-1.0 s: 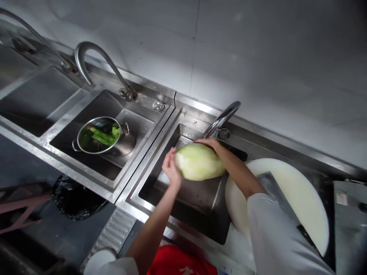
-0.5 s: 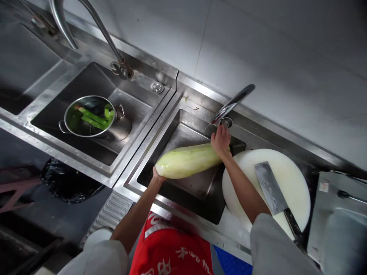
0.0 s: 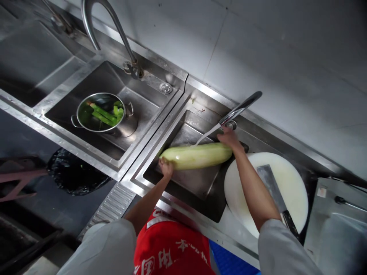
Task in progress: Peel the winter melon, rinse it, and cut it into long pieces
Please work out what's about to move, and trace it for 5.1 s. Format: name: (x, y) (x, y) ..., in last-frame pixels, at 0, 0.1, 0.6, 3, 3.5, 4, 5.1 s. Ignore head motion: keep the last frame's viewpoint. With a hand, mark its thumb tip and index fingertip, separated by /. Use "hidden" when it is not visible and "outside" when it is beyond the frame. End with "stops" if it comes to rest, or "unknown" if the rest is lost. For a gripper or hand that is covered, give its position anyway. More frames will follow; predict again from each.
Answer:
chrome gooseneck faucet: (242, 108) (245, 105) (255, 107) (251, 114) stops
left hand: (174, 158)/(171, 153) (182, 160)/(181, 153) (189, 153)/(187, 145) (169, 156)/(168, 158) (184, 148)/(182, 146) (188, 151)/(185, 144) unknown
right hand: (215, 132)/(218, 125) (218, 123)/(220, 114) (230, 126)/(229, 128) unknown

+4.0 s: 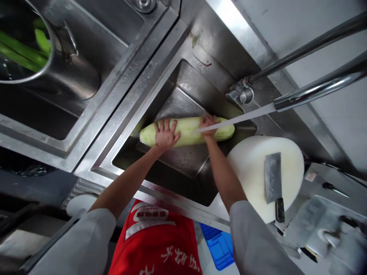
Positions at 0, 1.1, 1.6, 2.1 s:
right hand: (201, 117)/(202, 117) (189, 124)/(190, 126) (210, 128)/(212, 124) (222, 140)/(216, 133)

